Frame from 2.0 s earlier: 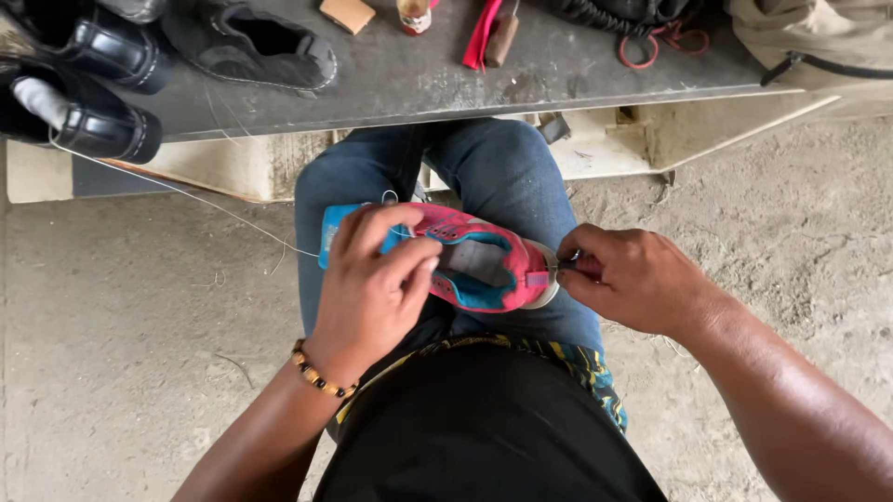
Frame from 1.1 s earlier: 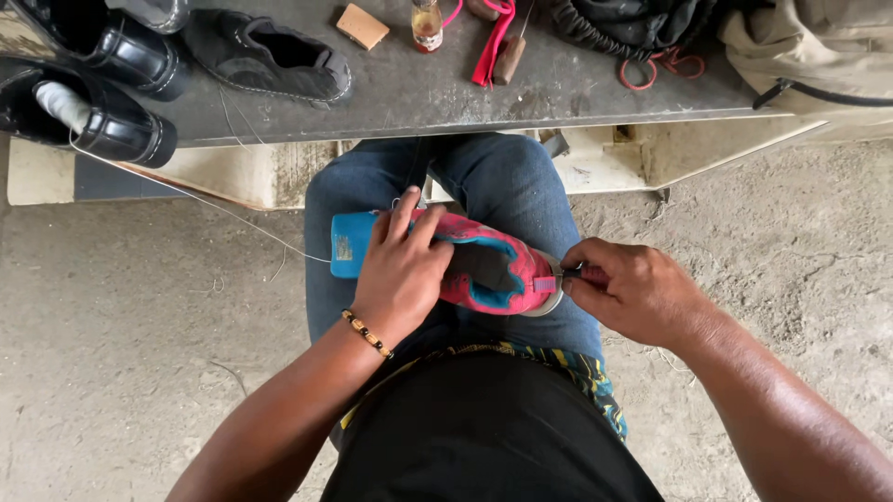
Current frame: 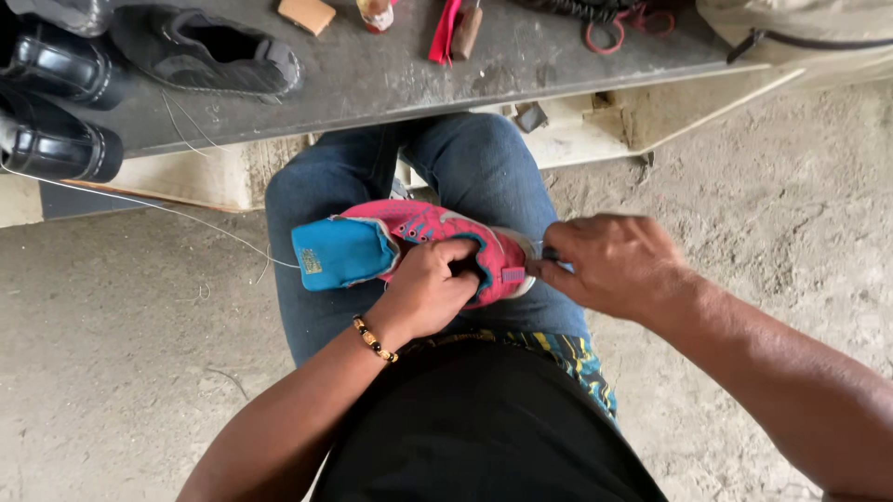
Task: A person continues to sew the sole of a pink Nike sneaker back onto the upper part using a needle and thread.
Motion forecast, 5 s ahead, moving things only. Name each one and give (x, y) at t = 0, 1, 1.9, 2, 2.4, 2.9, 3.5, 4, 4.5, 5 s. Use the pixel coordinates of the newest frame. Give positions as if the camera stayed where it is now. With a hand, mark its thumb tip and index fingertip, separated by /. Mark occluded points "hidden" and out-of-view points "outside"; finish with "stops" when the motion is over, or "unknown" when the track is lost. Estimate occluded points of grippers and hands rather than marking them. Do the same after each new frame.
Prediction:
pink and blue sneaker: (426, 237) (436, 250) (449, 231) (441, 230) (443, 225) (441, 225) (443, 250) (452, 225) (445, 233) (442, 235)
sewing awl with dark handle: (553, 254) (556, 253) (577, 255) (618, 262) (705, 259) (651, 250) (560, 244) (601, 256) (571, 284) (564, 281)
white thread: (237, 238) (402, 256) (251, 245) stops
left hand: (473, 272)/(482, 269) (352, 259)/(355, 241) (477, 291)/(466, 262) (492, 299)/(473, 255) (493, 269)/(487, 245) (499, 275)/(483, 244) (424, 267)/(400, 282) (510, 278)/(480, 254) (518, 256)/(502, 262) (510, 261)/(496, 271)
right hand: (536, 264)/(562, 253) (534, 263)/(545, 243) (574, 262)/(565, 256) (632, 258)/(605, 263) (752, 223)/(754, 171) (631, 226)/(607, 236) (524, 247)/(552, 241) (574, 253)/(563, 239) (565, 290)/(551, 266) (558, 284)/(536, 260)

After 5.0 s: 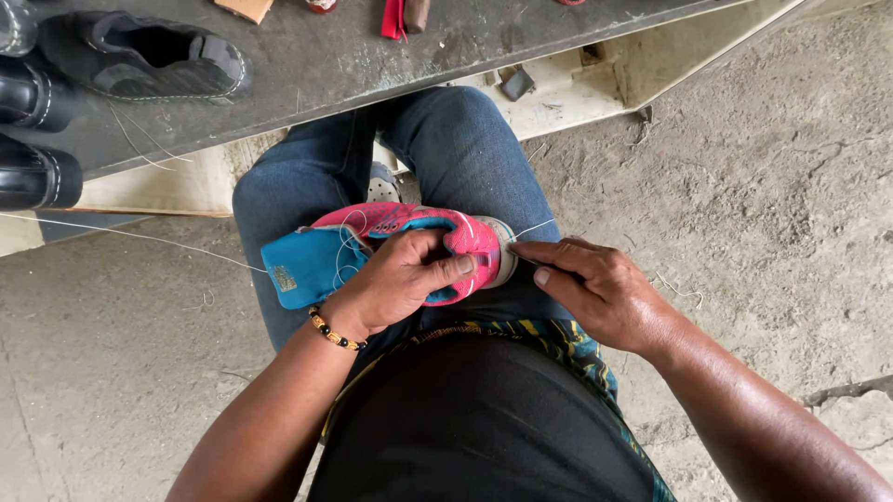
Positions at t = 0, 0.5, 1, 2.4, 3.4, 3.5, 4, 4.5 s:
sewing awl with dark handle: (544, 265) (533, 264) (524, 263) (536, 218) (530, 232) (545, 224) (619, 202) (539, 231)
white thread: (216, 255) (216, 255) (216, 255) (204, 255) (205, 254) (206, 258) (212, 258) (383, 239)
left hand: (482, 250)/(469, 262) (486, 274)/(478, 277) (480, 265)/(473, 268) (388, 238)/(387, 238) (454, 254)/(473, 245) (450, 248)/(468, 234) (454, 241)/(456, 236) (308, 251)/(313, 244)
right hand: (538, 269)/(514, 245) (529, 265)/(514, 260) (519, 265)/(518, 261) (524, 236)/(526, 212) (518, 242)/(542, 221) (511, 238)/(558, 221) (605, 198)/(589, 209) (509, 243)/(532, 218)

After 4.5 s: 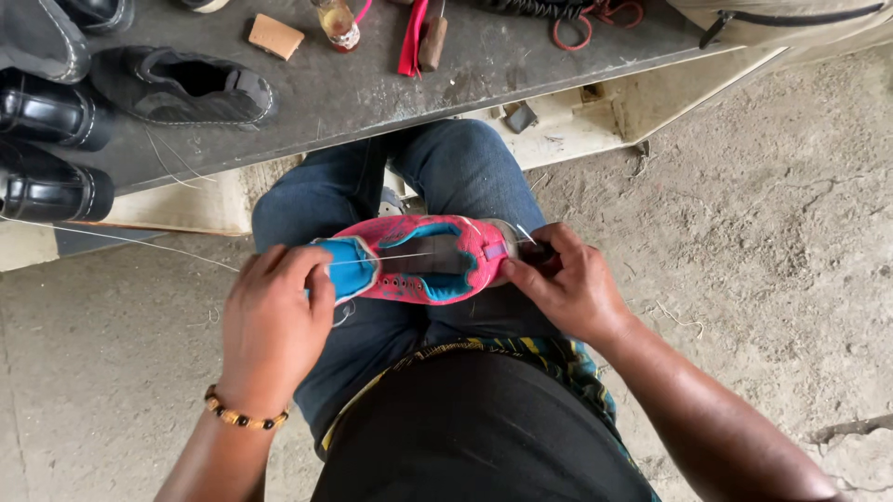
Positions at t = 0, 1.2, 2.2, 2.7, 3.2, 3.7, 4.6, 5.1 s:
pink and blue sneaker: (421, 259) (415, 235) (430, 242) (415, 260) (414, 241) stops
sewing awl with dark handle: (539, 252) (734, 232) (542, 236) (627, 217) (560, 266) (549, 265) (557, 251) (528, 256)
white thread: (391, 257) (220, 266) (222, 262) (214, 262) (230, 270) stops
left hand: (322, 265)/(327, 259) (476, 308)/(452, 264) (467, 278)/(425, 274) (371, 268)/(361, 258) (488, 276)/(469, 277) (483, 270)/(473, 273) (482, 275)/(484, 268) (484, 277)/(487, 267)
right hand: (510, 263)/(533, 240) (773, 226)/(722, 212) (501, 243)/(538, 231) (586, 209)/(588, 206) (550, 276)/(538, 246) (543, 271)/(523, 248) (540, 267)/(544, 256) (519, 264)/(531, 256)

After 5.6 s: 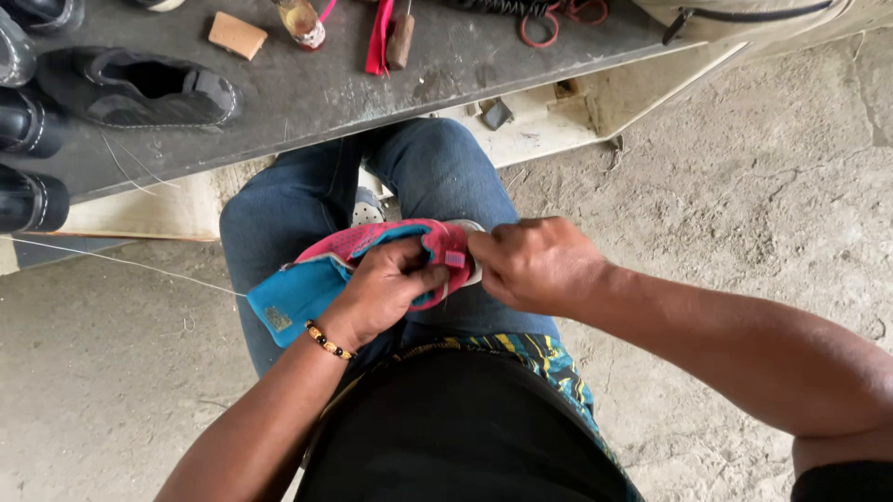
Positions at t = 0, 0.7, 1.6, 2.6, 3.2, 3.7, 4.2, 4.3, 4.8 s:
pink and blue sneaker: (380, 245) (372, 246) (372, 243) (375, 252) (394, 249) (392, 265) (381, 271) stops
white thread: (202, 283) (202, 283) (202, 283) (202, 283) (202, 283) (189, 283) (279, 284) (278, 282) (344, 263)
left hand: (462, 273)/(462, 264) (466, 259)/(458, 251) (456, 266)/(436, 275) (454, 287)/(469, 261) (416, 277)/(414, 254) (381, 279)/(382, 284) (243, 304)/(242, 295) (242, 307)/(239, 295) (305, 278)/(306, 278)
right hand: (487, 265)/(490, 256) (494, 261)/(489, 243) (497, 264)/(488, 252) (486, 269)/(496, 255) (498, 258)/(498, 228) (494, 256)/(499, 234) stops

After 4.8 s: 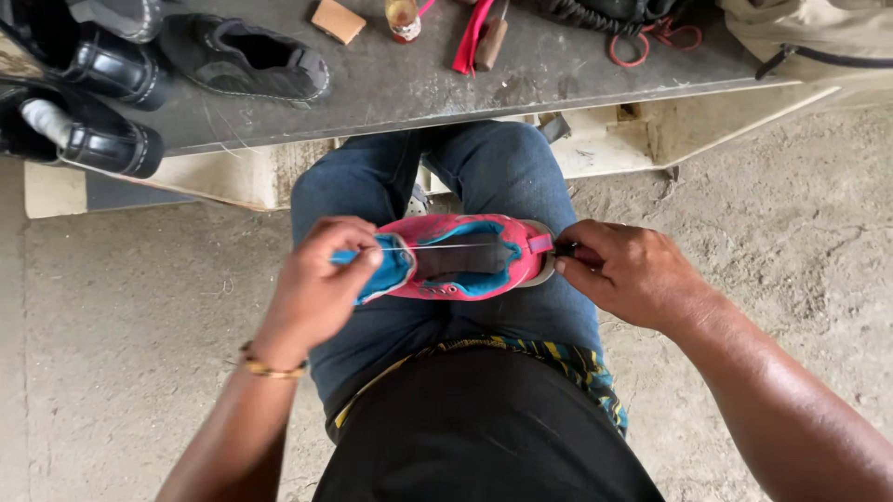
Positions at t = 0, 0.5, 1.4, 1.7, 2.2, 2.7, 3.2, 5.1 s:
pink and blue sneaker: (440, 258) (446, 235) (448, 237) (442, 238) (456, 257) (459, 256) (462, 257) (470, 248)
sewing awl with dark handle: (572, 250) (562, 248) (606, 242) (626, 226) (570, 261) (596, 257) (606, 265) (755, 280)
white thread: (412, 247) (297, 234) (293, 232) (296, 228) (437, 241) (440, 249) (448, 248) (371, 225)
left hand: (377, 255)/(379, 255) (492, 261)/(499, 268) (489, 263)/(496, 256) (487, 261)/(497, 245) (369, 244)/(375, 228) (377, 261)/(372, 253) (385, 259)/(381, 257) (511, 291)/(482, 299)
right hand: (561, 266)/(562, 243) (553, 263)/(575, 249) (560, 254)/(612, 244) (612, 234)/(595, 249) (541, 267)/(565, 248) (577, 261)/(574, 244) (585, 266)/(583, 252) (804, 263)/(757, 249)

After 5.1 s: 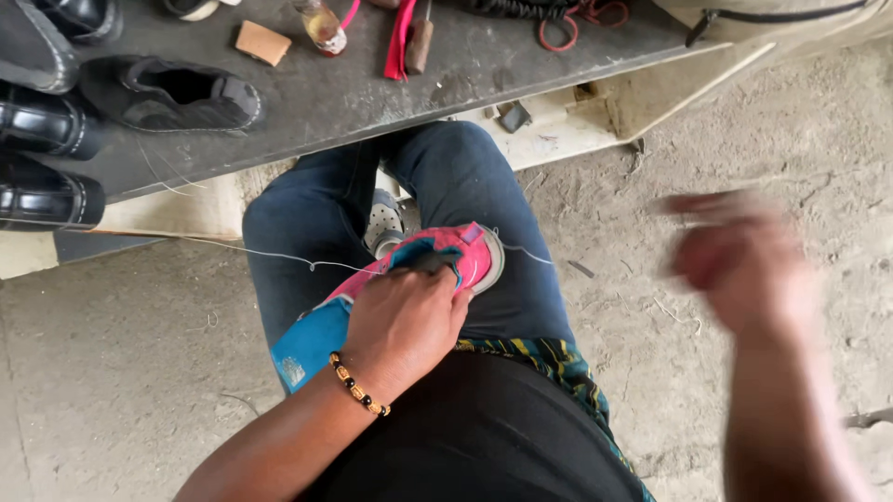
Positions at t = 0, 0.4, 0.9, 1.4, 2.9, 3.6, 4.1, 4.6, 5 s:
pink and blue sneaker: (419, 258) (418, 257) (423, 279) (412, 267) (414, 261) (394, 247) (402, 253) (402, 256) (397, 264)
sewing awl with dark handle: (705, 251) (591, 254) (528, 250) (601, 225) hidden (531, 264) (539, 270) (518, 276) (502, 267)
white thread: (286, 257) (285, 251) (272, 259) (260, 271) (308, 238) stops
left hand: (465, 296)/(438, 307) (475, 298)/(449, 302) (432, 299)/(394, 297) (456, 313)/(433, 277) (478, 285)/(465, 283) (464, 273)/(458, 261) (474, 291)/(472, 281) (474, 285)/(477, 275) (473, 287)/(467, 289)
right hand: (747, 229)/(703, 221) (570, 237)/(546, 232) (486, 260)/(522, 249) (567, 219)/(567, 213) (525, 267)/(513, 263) (530, 269)/(512, 259) (524, 279)/(512, 251) (503, 279)/(513, 270) (498, 274)/(497, 257)

